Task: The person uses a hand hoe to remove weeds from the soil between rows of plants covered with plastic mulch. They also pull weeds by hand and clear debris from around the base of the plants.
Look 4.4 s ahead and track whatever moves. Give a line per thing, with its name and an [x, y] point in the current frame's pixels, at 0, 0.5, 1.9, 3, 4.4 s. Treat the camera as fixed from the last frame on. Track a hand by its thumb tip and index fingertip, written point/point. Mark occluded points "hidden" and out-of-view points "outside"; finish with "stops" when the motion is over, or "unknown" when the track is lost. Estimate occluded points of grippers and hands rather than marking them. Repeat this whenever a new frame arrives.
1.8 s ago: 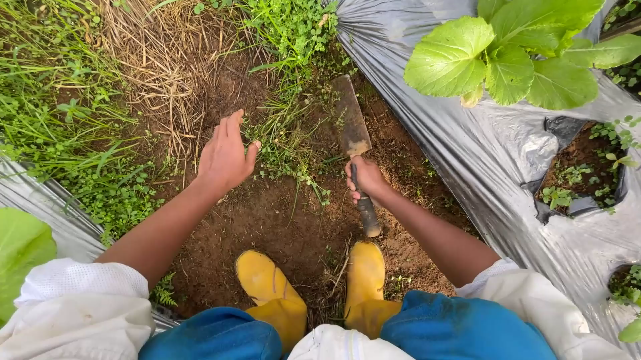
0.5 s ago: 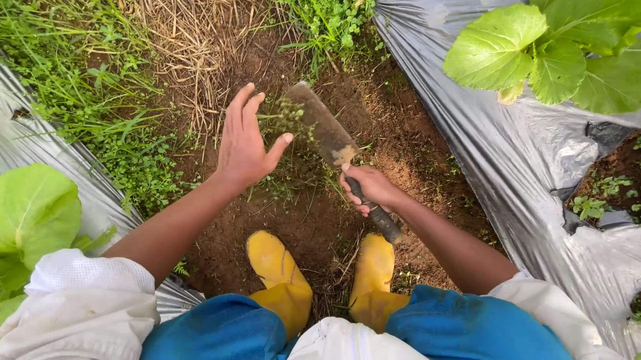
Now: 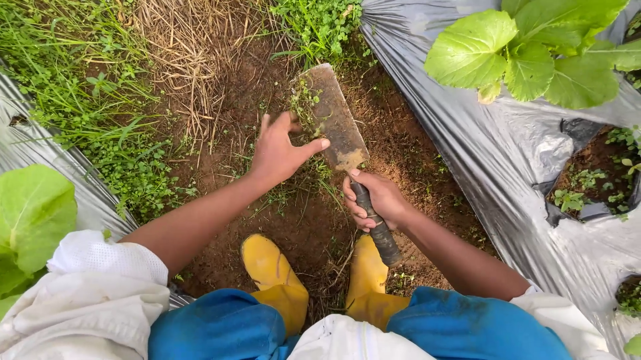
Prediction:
flat-bladed hand hoe: [347, 152] [343, 172] [383, 172] [382, 125] [394, 53]
small clump of leafy weeds: [302, 105] [283, 108] hidden hidden hidden
left hand: [328, 146]/[299, 120] [288, 119]/[283, 126] [235, 167]/[215, 133] [269, 168]/[240, 142] [282, 59]/[277, 68]
right hand: [353, 169]/[353, 197] [351, 188]/[353, 216] [381, 192]/[379, 200] [382, 145]/[390, 148] [373, 90]/[375, 92]

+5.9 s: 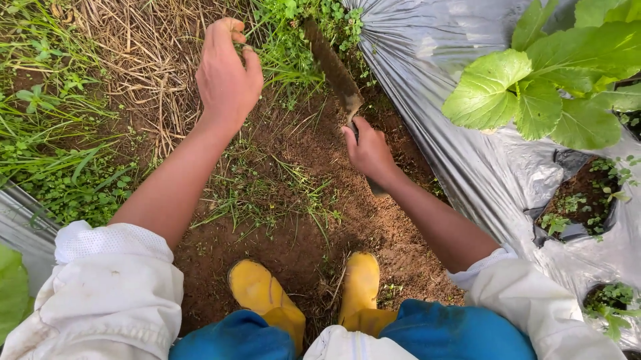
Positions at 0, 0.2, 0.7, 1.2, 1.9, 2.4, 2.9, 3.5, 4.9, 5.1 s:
flat-bladed hand hoe: [349, 99] [367, 80] [353, 66] [344, 74] [347, 72] [337, 61] [346, 60] [360, 92] [366, 97] [364, 96]
left hand: [242, 50]/[241, 30] [277, 71]/[251, 42] [259, 86]/[256, 82] [262, 95]/[264, 99] [266, 105]/[265, 116] [253, 122]/[255, 125] [259, 141]/[259, 140] [258, 135]/[257, 137] [265, 137]/[264, 132] [262, 130]/[266, 125]
right hand: [344, 131]/[344, 136] [350, 115]/[350, 115] [339, 95]/[342, 98] [333, 106]/[338, 107] [333, 105]/[340, 111] [330, 94]/[334, 91] [342, 88]/[349, 81] [357, 117]/[360, 110] [361, 133]/[365, 122] [359, 132]/[363, 121]

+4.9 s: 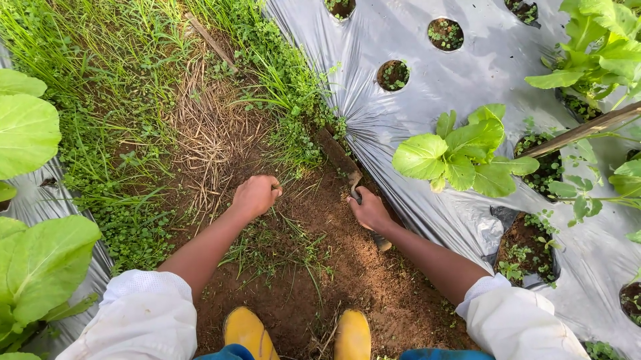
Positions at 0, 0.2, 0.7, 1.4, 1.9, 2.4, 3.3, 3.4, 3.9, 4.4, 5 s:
flat-bladed hand hoe: [354, 176] [352, 175] [355, 172] [338, 158] [344, 155] [338, 165] [340, 163] [332, 168] [340, 152] [331, 166] [327, 172]
left hand: [278, 196]/[277, 194] [276, 191]/[279, 190] [282, 188]/[275, 173] [280, 189]/[281, 199] [278, 189]/[279, 195] [274, 188]/[274, 184] [277, 186]/[266, 168] [277, 183]/[261, 161] [270, 187]/[256, 173] [269, 196]/[258, 182] [261, 207]/[252, 195]
right hand: [351, 201]/[354, 195] [349, 200]/[352, 194] [348, 194]/[355, 187] [335, 176]/[339, 172] [336, 176]/[340, 181] [334, 183]/[336, 192] [334, 182]/[339, 185] [330, 192]/[335, 195] [334, 173]/[336, 183] [332, 181]/[335, 193] [333, 185]/[338, 199]

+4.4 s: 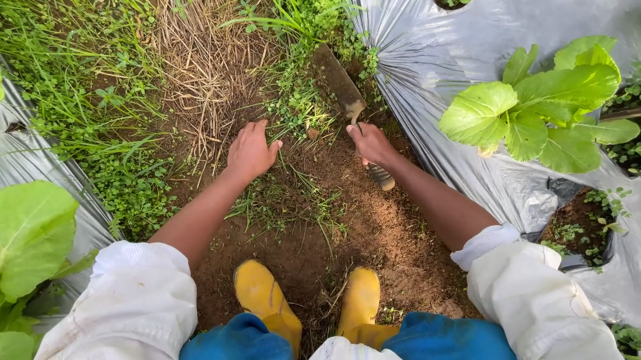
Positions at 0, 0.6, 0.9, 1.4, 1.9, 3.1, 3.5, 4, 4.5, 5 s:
flat-bladed hand hoe: [353, 107] [348, 116] [360, 115] [368, 122] [364, 128] [348, 151] [355, 149] [342, 168] [354, 184] [368, 109]
tuft of grassy weeds: hidden hidden hidden hidden [293, 118] [293, 118] [308, 104] [281, 122] [248, 124] [244, 122]
left hand: [278, 143]/[265, 125] [269, 155]/[259, 140] [266, 161]/[265, 160] [270, 171]/[267, 175] [280, 173]/[272, 169] [268, 171]/[253, 153] [308, 157]/[274, 125] [312, 148]/[290, 159] [268, 147]/[242, 138] [270, 166]/[258, 152]
right hand: [352, 126]/[354, 140] [354, 133]/[357, 148] [363, 135]/[363, 150] [371, 141]/[370, 155] [365, 148]/[367, 162] [357, 167]/[358, 180] [367, 171]/[365, 177] [352, 198]/[354, 200] [367, 205]/[367, 209] [357, 144]/[362, 139]

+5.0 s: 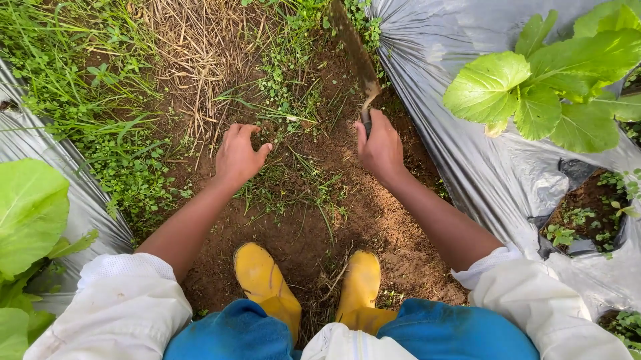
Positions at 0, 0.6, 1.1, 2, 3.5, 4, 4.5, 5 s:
flat-bladed hand hoe: [371, 87] [370, 96] [367, 103] [362, 70] [368, 140] [389, 142] [404, 135] [397, 131]
left hand: [269, 147]/[257, 132] [262, 141]/[250, 127] [261, 141]/[248, 126] [252, 144]/[239, 128] [243, 128]/[222, 103] stops
right hand: [358, 124]/[364, 119] [362, 132]/[363, 128] [362, 139]/[367, 134] [352, 107]/[358, 101] [365, 173]/[366, 165] [383, 173]/[390, 158] [395, 169]/[404, 156] [389, 164]/[397, 150]

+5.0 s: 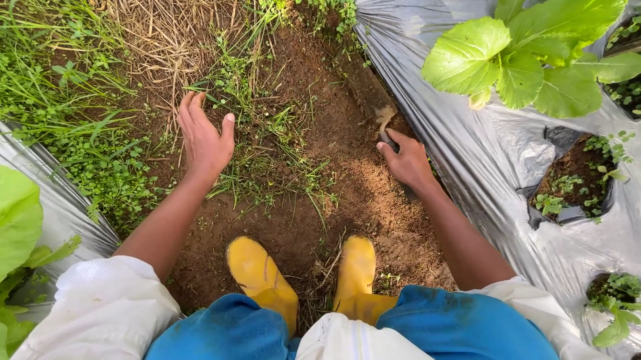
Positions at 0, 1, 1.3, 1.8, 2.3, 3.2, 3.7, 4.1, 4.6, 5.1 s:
flat-bladed hand hoe: [382, 112] [370, 89] [360, 89] [367, 99] [366, 108] [368, 132] [366, 64] [362, 51] [360, 48] [353, 52]
right hand: [376, 147]/[384, 132] [375, 124]/[379, 111] [367, 114]/[367, 105] [381, 124]/[373, 116] [381, 135]/[371, 126] [376, 163]/[374, 150] [360, 96]/[371, 85] [347, 98]/[356, 82] [346, 92]/[348, 87] [341, 90]/[347, 88]

